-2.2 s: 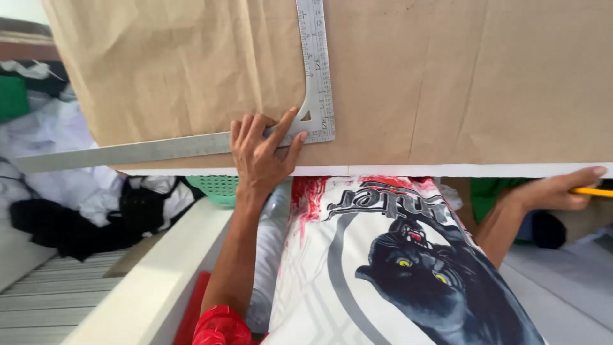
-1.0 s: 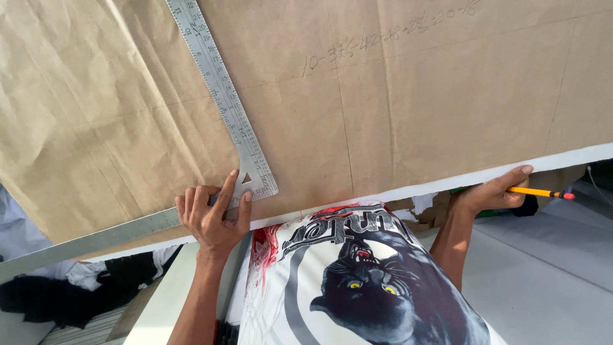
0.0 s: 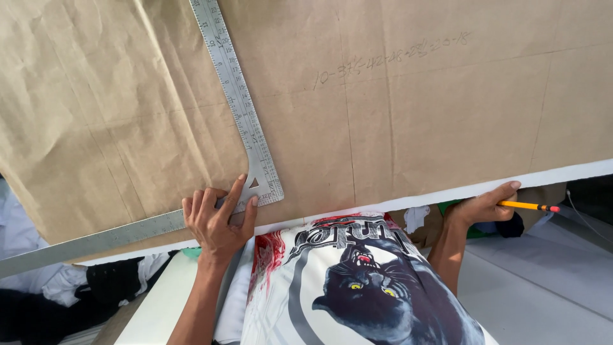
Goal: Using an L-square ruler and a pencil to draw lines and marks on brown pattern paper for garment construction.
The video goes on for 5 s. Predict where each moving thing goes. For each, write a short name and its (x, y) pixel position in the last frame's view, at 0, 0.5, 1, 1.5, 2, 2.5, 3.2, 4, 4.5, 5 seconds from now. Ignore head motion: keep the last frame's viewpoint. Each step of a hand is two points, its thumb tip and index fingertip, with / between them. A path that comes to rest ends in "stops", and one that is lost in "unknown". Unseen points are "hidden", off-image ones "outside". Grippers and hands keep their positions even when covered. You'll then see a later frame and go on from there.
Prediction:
left hand: (253, 194)/(244, 178) (253, 194)/(244, 179) (253, 195)/(244, 179) (252, 195)/(243, 179) (253, 196)/(245, 179) (253, 196)/(246, 180) (255, 195)/(246, 179) (254, 196)/(246, 181) (254, 195)/(246, 178) (265, 197)/(255, 178)
right hand: (520, 184)/(493, 202) (519, 185)/(492, 200) (518, 185)/(493, 185) (519, 185)/(491, 197) (520, 185)/(492, 194) (520, 185)/(492, 198) (521, 185)/(493, 194) (521, 184)/(495, 193) (521, 182)/(498, 195) (519, 185)/(498, 184)

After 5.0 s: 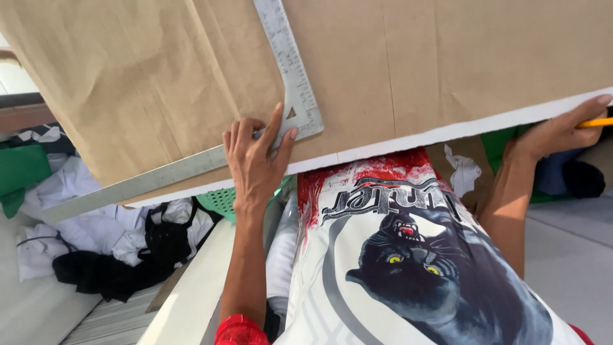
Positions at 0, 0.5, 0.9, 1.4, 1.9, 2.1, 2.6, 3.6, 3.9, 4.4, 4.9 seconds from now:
metal L-square ruler: (305, 114) (360, 121) (360, 122) (384, 119) (385, 121) (385, 121) (380, 100) (376, 80) (374, 77) (373, 79) (375, 69)
yellow pencil: (600, 123) (599, 123) (608, 120) (607, 115) (605, 115) (604, 117) (609, 114) (579, 40) (508, 19) (424, 51) (555, 48)
left hand: (293, 130)/(281, 108) (349, 144)/(338, 119) (348, 145)/(339, 119) (367, 142)/(364, 120) (370, 143)/(368, 120) (368, 143)/(368, 120) (364, 124)/(360, 98) (359, 107)/(354, 78) (357, 102)/(352, 73) (355, 101)/(351, 73) (358, 93)/(354, 63)
right hand: (606, 101)/(574, 108) (605, 105)/(579, 129) (607, 101)/(574, 126) (605, 100)/(578, 123) (603, 101)/(580, 128) (602, 100)/(577, 128) (604, 99)/(582, 130) (597, 15)/(567, 2) outside (427, 23)/(422, 21) (560, 32)/(550, 62)

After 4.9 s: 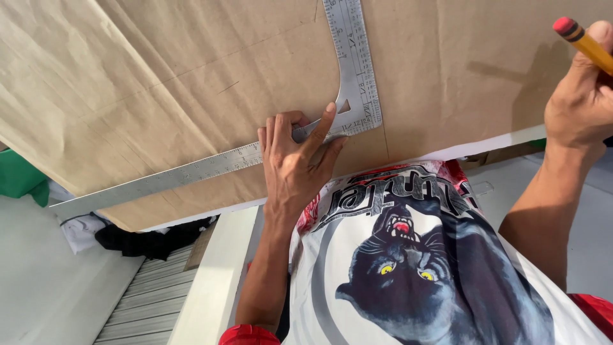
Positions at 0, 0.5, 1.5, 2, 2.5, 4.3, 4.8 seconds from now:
metal L-square ruler: (360, 108) (360, 95) (361, 96) (360, 97) (360, 102) (354, 100) (351, 96)
yellow pencil: (594, 51) (563, 61) (566, 52) (591, 57) (478, 141) hidden hidden
left hand: (343, 132)/(334, 108) (342, 122)/(333, 93) (342, 122)/(334, 94) (342, 123)/(335, 95) (342, 125)/(335, 98) (336, 128)/(329, 99) (335, 126)/(327, 97)
right hand: (604, 33)/(584, 65) (571, 37)/(559, 56) (571, 31)/(559, 53) (585, 44)/(566, 41) (406, 116)/(415, 115) unknown

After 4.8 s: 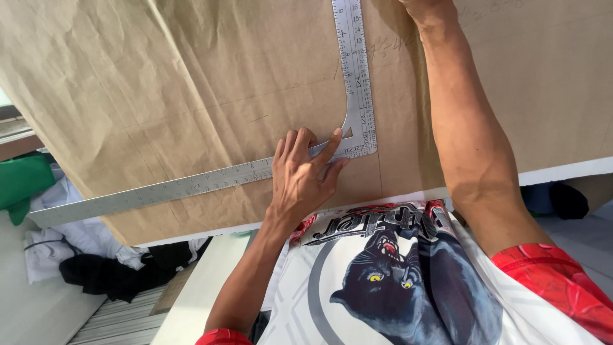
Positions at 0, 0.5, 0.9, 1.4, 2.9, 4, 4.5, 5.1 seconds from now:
metal L-square ruler: (361, 136) (359, 144) (364, 144) (365, 144) (366, 146) (363, 144) (182, 112) (346, 11)
yellow pencil: hidden outside outside (592, 207) (585, 204) stops
left hand: (346, 159)/(343, 135) (343, 162)/(342, 141) (348, 164)/(345, 142) (351, 167)/(344, 142) (351, 167)/(345, 143) (346, 164)/(344, 140) (258, 66)/(327, 20) (294, 0)/outside

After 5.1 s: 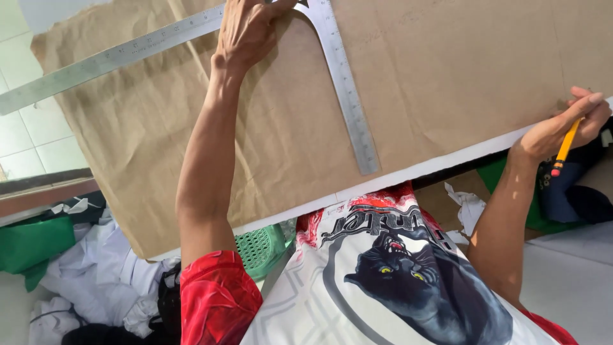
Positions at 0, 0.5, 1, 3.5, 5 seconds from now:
metal L-square ruler: (321, 11) outside outside (370, 87) (372, 154)
yellow pencil: (567, 144) (572, 147) (576, 160) (474, 137) (485, 164)
left hand: (283, 9)/(300, 2) (282, 9)/outside (282, 4)/outside (334, 71)/(308, 86) (327, 161)/(360, 149)
right hand: (600, 102)/(572, 96) (592, 101)/(576, 95) (583, 118)/(565, 123) (461, 125)/(449, 138) (508, 166)/(478, 158)

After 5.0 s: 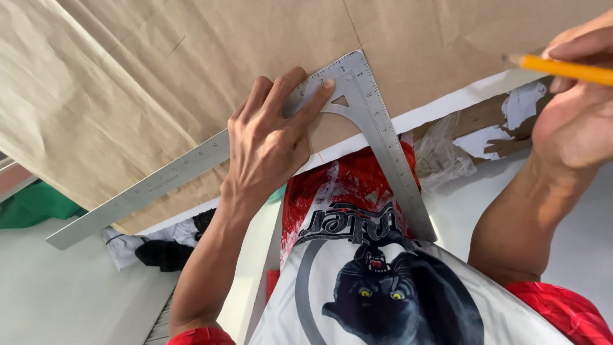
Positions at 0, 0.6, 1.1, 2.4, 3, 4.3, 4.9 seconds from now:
metal L-square ruler: (355, 86) (357, 83) (354, 87) (357, 85) (357, 84) (357, 87) (353, 74)
yellow pencil: (570, 70) (509, 59) (487, 55) (502, 54) (500, 52) (575, 96) outside
left hand: (283, 109)/(330, 82) (284, 102)/(333, 77) (286, 97)/(329, 77) (284, 99)/(333, 78) (285, 99)/(331, 80) (281, 102)/(331, 84) (286, 93)/(328, 72)
right hand: outside/(558, 55) (408, 19)/(442, 54) (394, 17)/(421, 64) (395, 19)/(422, 56) (388, 21)/(417, 56) (502, 39)/(516, 68) (548, 36)/(549, 66)

